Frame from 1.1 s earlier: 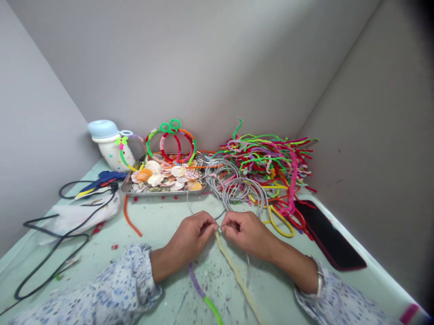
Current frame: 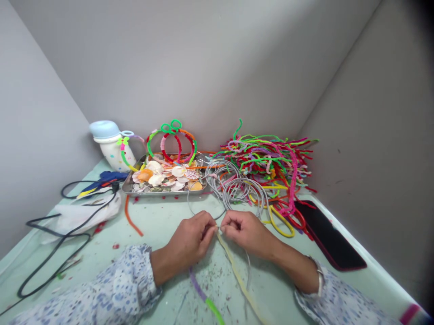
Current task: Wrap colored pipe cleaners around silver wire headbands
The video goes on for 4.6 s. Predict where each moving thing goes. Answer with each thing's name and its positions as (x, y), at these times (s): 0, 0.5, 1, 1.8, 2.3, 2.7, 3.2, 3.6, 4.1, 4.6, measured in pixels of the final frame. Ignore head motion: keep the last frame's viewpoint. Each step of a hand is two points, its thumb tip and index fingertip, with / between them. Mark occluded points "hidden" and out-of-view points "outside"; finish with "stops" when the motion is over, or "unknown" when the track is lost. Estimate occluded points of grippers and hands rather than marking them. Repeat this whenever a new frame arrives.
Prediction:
silver wire headband with purple and green wrapping: (193, 278) (199, 270) (201, 271) (192, 267) (184, 255) (180, 257) (196, 266) (201, 271) (201, 275) (198, 275)
pale yellow pipe cleaner: (238, 275) (248, 270) (248, 268) (238, 257) (219, 226) (219, 229) (227, 211) (221, 217) (221, 220) (250, 197)
left hand: (214, 228)/(215, 232) (218, 219)/(215, 221) (218, 220)/(216, 226) (220, 221)/(216, 227) (221, 226)/(215, 232) (220, 228)/(214, 233) (213, 215)/(212, 219) (215, 224)/(215, 226) stops
right hand: (224, 227)/(226, 233) (219, 225)/(217, 219) (220, 224)/(219, 222) (224, 225)/(220, 226) (225, 229)/(218, 229) (226, 229)/(220, 231) (233, 203)/(231, 209) (221, 214)/(220, 228) (222, 215)/(223, 226) (222, 215)/(225, 228)

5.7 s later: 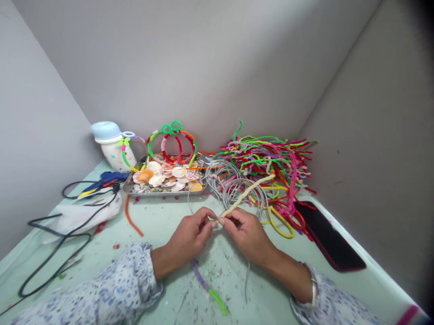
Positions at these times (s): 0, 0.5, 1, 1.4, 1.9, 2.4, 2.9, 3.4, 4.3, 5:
pale yellow pipe cleaner: (245, 192) (239, 191) (243, 196) (252, 208) (252, 204) (248, 201) (251, 202) (258, 222) (257, 228) (262, 246)
left hand: (215, 224)/(216, 225) (214, 225)/(219, 230) (214, 224)/(218, 230) (213, 223)/(217, 228) (213, 226)/(217, 227) (210, 226)/(219, 224) (210, 225)/(219, 225) (206, 228)/(220, 228) (215, 220)/(215, 228) (218, 226)/(216, 231)
right hand: (223, 219)/(220, 224) (222, 218)/(220, 220) (220, 224)/(216, 225) (221, 225)/(217, 224) (224, 224)/(220, 227) (225, 225)/(221, 225) (224, 226)/(222, 227) (224, 227)/(222, 229) stops

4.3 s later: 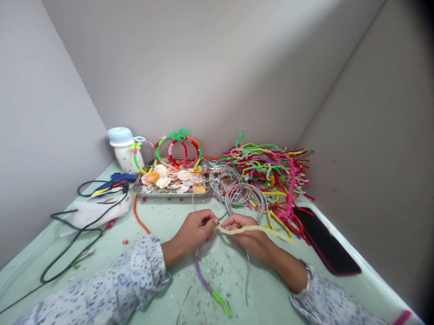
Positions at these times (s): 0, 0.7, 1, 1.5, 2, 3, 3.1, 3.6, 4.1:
pale yellow pipe cleaner: (256, 228) (261, 246) (254, 261) (254, 262) (251, 263) (248, 261) (248, 262) (249, 251) (256, 254)
left hand: (218, 220)/(218, 228) (221, 226)/(218, 231) (220, 227)/(219, 232) (221, 229)/(218, 233) (218, 231)/(219, 234) (217, 230)/(219, 230) (217, 228)/(218, 229) (220, 221)/(218, 227) (221, 223)/(219, 228)
right hand: (225, 230)/(224, 231) (226, 230)/(223, 232) (228, 229)/(223, 230) (228, 230)/(224, 231) (229, 231)/(226, 232) (228, 228)/(225, 229) (228, 228)/(225, 228) (227, 217)/(223, 221) (222, 226)/(222, 226)

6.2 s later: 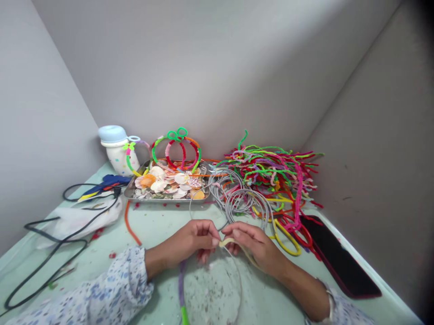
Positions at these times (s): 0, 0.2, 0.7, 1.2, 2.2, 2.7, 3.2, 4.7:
silver wire headband with purple and green wrapping: (181, 283) (185, 277) (187, 282) (187, 289) (189, 293) (189, 294) (199, 297) (197, 302)
pale yellow pipe cleaner: (244, 252) (234, 229) (229, 222) (243, 217) (246, 216) (248, 216) stops
right hand: (233, 230)/(224, 232) (243, 223)/(239, 229) (230, 232)/(224, 226) (227, 232)/(225, 238) (226, 239)/(224, 241) (226, 241)/(223, 238) (228, 239)/(225, 237) (228, 238)/(224, 241)

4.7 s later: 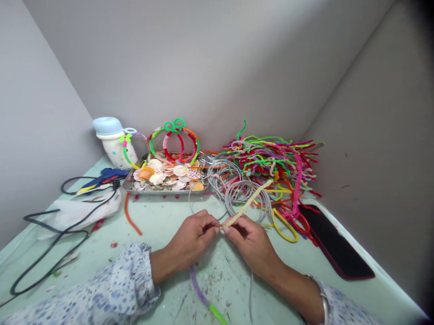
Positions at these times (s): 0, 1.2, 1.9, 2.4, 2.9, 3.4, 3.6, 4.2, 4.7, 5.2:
pale yellow pipe cleaner: (248, 203) (249, 270) (254, 270) (248, 278) (248, 278) (249, 279) (251, 265) (250, 273) stops
left hand: (217, 229)/(222, 234) (215, 226)/(220, 231) (219, 229)/(220, 232) (219, 231)/(220, 232) (221, 231)/(220, 232) (223, 231)/(220, 232) (220, 223)/(218, 225) (217, 228)/(215, 231) stops

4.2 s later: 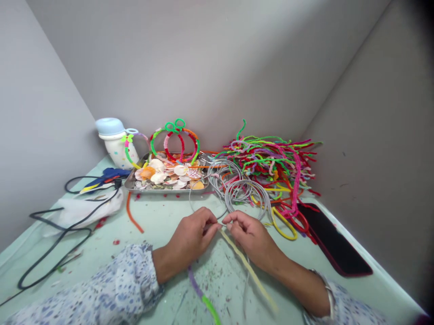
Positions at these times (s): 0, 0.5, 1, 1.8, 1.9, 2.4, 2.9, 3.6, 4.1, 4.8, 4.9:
silver wire headband with purple and green wrapping: (193, 280) (195, 283) (198, 284) (198, 276) (196, 275) (205, 271) (189, 267) (189, 270) stops
pale yellow pipe cleaner: (249, 268) (247, 269) (248, 267) (256, 269) (253, 268) (250, 274) (256, 271) (224, 225) (223, 222) (229, 214) (230, 214)
left hand: (217, 225)/(215, 228) (217, 227)/(215, 230) (218, 227)/(214, 230) (226, 228)/(218, 227) (225, 228)/(218, 228) (224, 226)/(220, 227) (222, 226)/(217, 232) (220, 224)/(215, 227) stops
right hand: (228, 225)/(224, 226) (229, 225)/(224, 225) (229, 221)/(224, 223) (224, 230)/(220, 227) (224, 230)/(220, 227) (230, 229)/(223, 227) (231, 229)/(221, 229) (233, 222)/(225, 215) (227, 219)/(224, 231) stops

